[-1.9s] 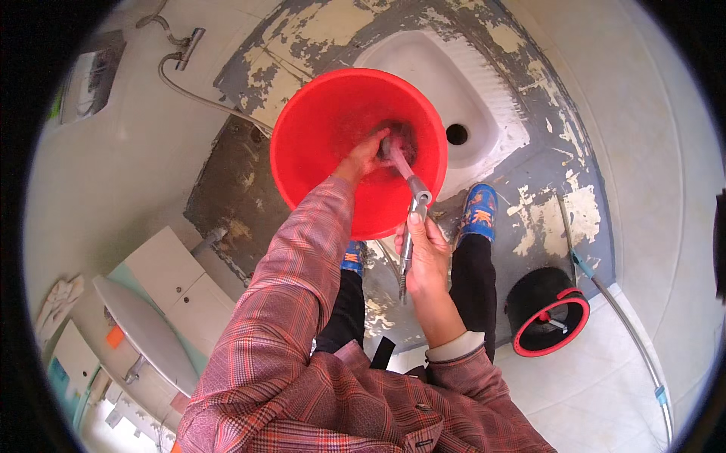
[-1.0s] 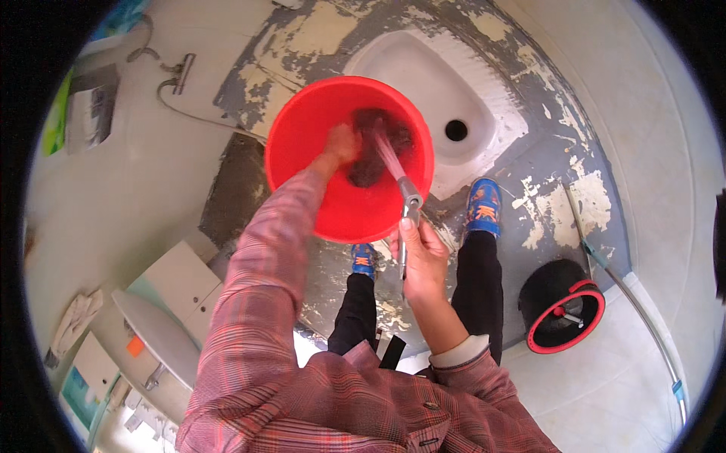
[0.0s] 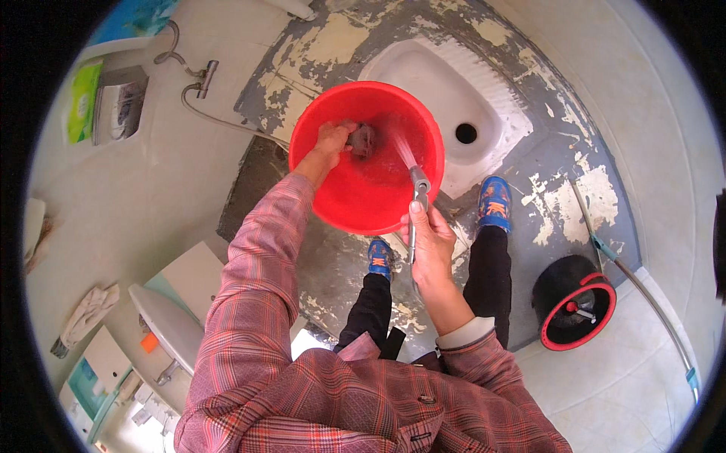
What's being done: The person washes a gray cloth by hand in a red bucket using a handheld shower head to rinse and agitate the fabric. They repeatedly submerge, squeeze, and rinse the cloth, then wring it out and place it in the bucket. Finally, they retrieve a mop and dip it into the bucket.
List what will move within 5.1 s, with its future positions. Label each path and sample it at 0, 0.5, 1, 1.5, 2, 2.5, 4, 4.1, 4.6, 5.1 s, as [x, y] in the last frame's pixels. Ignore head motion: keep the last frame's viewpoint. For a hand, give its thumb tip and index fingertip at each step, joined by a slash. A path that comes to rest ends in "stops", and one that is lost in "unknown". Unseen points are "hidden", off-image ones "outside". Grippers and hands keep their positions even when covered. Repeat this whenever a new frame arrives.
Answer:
gray cloth: [362, 140] [397, 129] [385, 137] [385, 131] [407, 159] [386, 142] [288, 190] [259, 214] [371, 130] [339, 120]
chrome handheld shower head with hose: [420, 193] [431, 206] [427, 191] [431, 198] [438, 197] [426, 198] [424, 148] [424, 146] [424, 140] [424, 135]
left hand: [354, 126]/[354, 122] [393, 135]/[386, 121] [381, 132]/[383, 124] [377, 159]/[374, 138] [409, 137]/[413, 139] [368, 149]/[368, 140] [260, 188]/[280, 163] [234, 210]/[254, 176] [387, 178]/[389, 177] [437, 178]/[433, 168]
right hand: [415, 204]/[412, 201] [424, 215]/[421, 210] [422, 202]/[416, 201] [426, 207]/[421, 203] [430, 204]/[423, 203] [421, 206]/[417, 204] [397, 181]/[414, 151] [395, 172]/[407, 138] [379, 126]/[376, 126] [334, 107]/[346, 105]

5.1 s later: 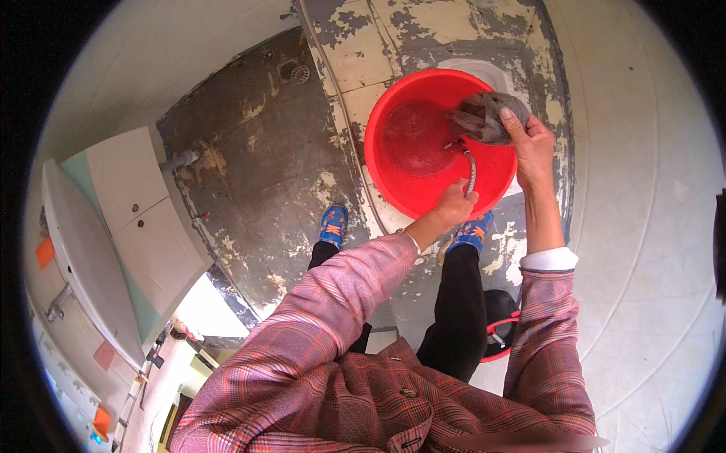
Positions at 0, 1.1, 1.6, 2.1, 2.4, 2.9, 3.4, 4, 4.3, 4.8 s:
gray cloth: [489, 118] [428, 142] [479, 180] [472, 173] [479, 178] [483, 157] [493, 195] [487, 162] [483, 162] [512, 173]
chrome handheld shower head with hose: [459, 146] [392, 121] [408, 126] stops
left hand: [473, 195]/[467, 183] [401, 174]/[390, 151] [450, 148]/[470, 169] [452, 141]/[470, 145] [465, 152]/[487, 159] [476, 191]/[472, 176] [498, 199]/[517, 207] [497, 187]/[497, 189] [491, 194]/[492, 185] [505, 204]/[486, 175]
right hand: [504, 111]/[500, 112] [430, 177]/[428, 168] [501, 217]/[502, 193] [516, 158]/[506, 147] [512, 163]/[483, 136] [474, 145]/[474, 137] [526, 146]/[489, 115] [487, 141]/[485, 133] [483, 144]/[479, 139] [535, 151]/[543, 134]

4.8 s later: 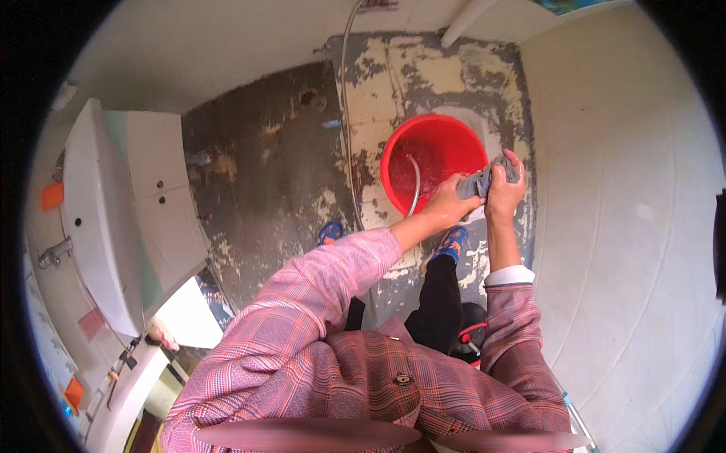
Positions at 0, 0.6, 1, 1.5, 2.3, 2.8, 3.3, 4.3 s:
gray cloth: [483, 180] [506, 200] [517, 218] [496, 172] [509, 172] [502, 174] [482, 228] [466, 207]
left hand: [479, 200]/[466, 183] [519, 177]/[532, 199] [534, 232]/[525, 231] [501, 185]/[485, 166] [515, 202]/[500, 178] [480, 179]/[474, 181] [491, 204]/[520, 220] [471, 215]/[465, 201]
right hand: [498, 166]/[504, 155] [584, 233]/[583, 201] [554, 185]/[558, 157] [515, 149]/[520, 139] [527, 145]/[521, 141] [548, 164]/[549, 156] [576, 214]/[561, 170] [477, 192]/[481, 178]

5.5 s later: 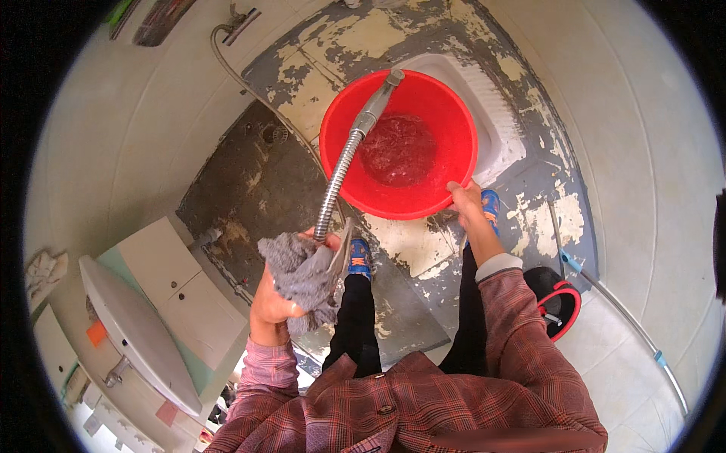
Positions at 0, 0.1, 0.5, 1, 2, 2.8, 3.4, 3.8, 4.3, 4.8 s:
gray cloth: [302, 276] [282, 291] [234, 308] [301, 266] [357, 257] [354, 269] [319, 302] [265, 353] [301, 320] [361, 282]
red plastic bucket: [398, 144] [410, 138] [523, 158] [557, 181] [519, 156] [537, 137] [519, 136] [446, 122] [380, 147] [391, 150]
chrome handheld shower head with hose: [378, 102] [364, 106] [257, 128] [342, 130] [350, 143] [307, 185] [276, 199] [221, 242] [285, 206] [350, 172]
left hand: [315, 299]/[323, 247] [293, 322]/[305, 259] [246, 337]/[253, 266] [310, 294]/[315, 234] [353, 283]/[368, 242] [346, 293]/[359, 252] [311, 332]/[326, 271] [268, 382]/[272, 336] [297, 347]/[299, 291] [355, 304]/[358, 263]
right hand: [447, 180]/[450, 172] [460, 172]/[461, 167] [579, 194]/[581, 186] [597, 200]/[615, 173] [547, 121]/[542, 103] [526, 92]/[518, 77] [535, 90]/[513, 62] [545, 116]/[549, 86] [445, 174]/[455, 161] [450, 183]/[463, 173]

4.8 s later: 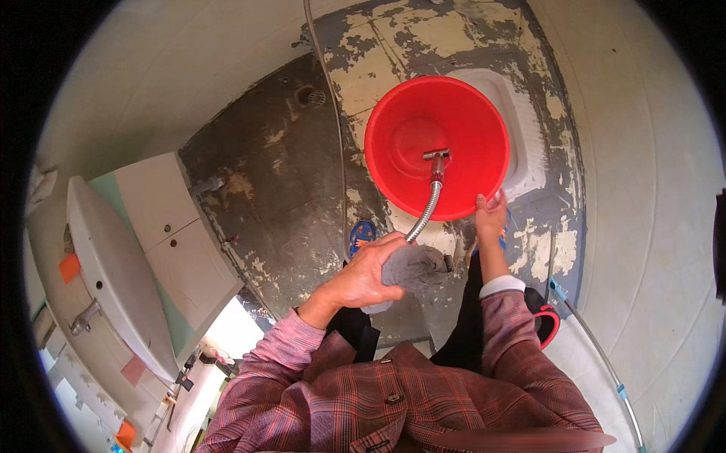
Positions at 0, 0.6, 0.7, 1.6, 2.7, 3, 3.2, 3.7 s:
gray cloth: [413, 267] [411, 282] [408, 279] [393, 281] [374, 158] [474, 102] [507, 103] [534, 128]
red plastic bucket: [437, 148] [431, 148] [431, 148] [431, 148] [441, 145] [474, 126] [457, 98] [469, 98]
chrome handheld shower head with hose: [438, 163] [438, 177] [444, 174] [464, 174] [496, 225] [516, 219] [519, 216] [519, 222]
left hand: [403, 288]/[413, 249] [393, 302]/[413, 265] [393, 300]/[411, 264] [385, 298]/[397, 264] [377, 157]/[381, 151] [473, 110]/[472, 93] [493, 116]/[484, 91] [523, 137]/[516, 116]
right hand: [483, 194]/[496, 188] [458, 166]/[432, 167] [460, 168]/[438, 166] [486, 165]/[469, 158] [512, 226]/[500, 214] [528, 224]/[516, 210] [530, 221]/[518, 208] [528, 228]/[518, 214]

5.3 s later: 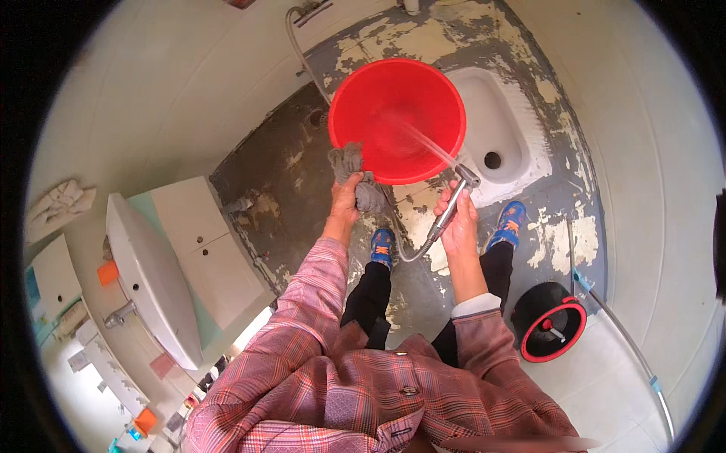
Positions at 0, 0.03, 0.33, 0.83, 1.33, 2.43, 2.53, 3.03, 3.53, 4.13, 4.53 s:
gray cloth: [355, 173] [354, 173] [373, 141] [407, 118] [407, 118] [407, 118] [407, 118] [407, 118] [407, 118] [409, 119] [418, 118]
chrome handheld shower head with hose: [458, 191] [457, 191] [456, 184] [449, 178] [444, 172] [445, 174] [448, 172] [446, 177] [445, 174] [464, 168] [477, 169]
left hand: [361, 173]/[355, 165] [360, 173]/[354, 166] [368, 140]/[355, 137] [367, 151]/[332, 140] [369, 150]/[332, 140] [368, 150]/[332, 140] [368, 151]/[332, 140] [369, 151]/[332, 140] [368, 151]/[332, 140] [399, 133]/[394, 129] [422, 118]/[420, 118]
right hand: [467, 190]/[454, 183] [465, 191]/[452, 184] [461, 184]/[447, 179] [450, 176]/[441, 174] [446, 171]/[435, 167] [447, 174]/[436, 170] [450, 174]/[438, 169] [447, 177]/[438, 174] [446, 175]/[436, 172] [464, 171]/[453, 168] [478, 173]/[465, 169]

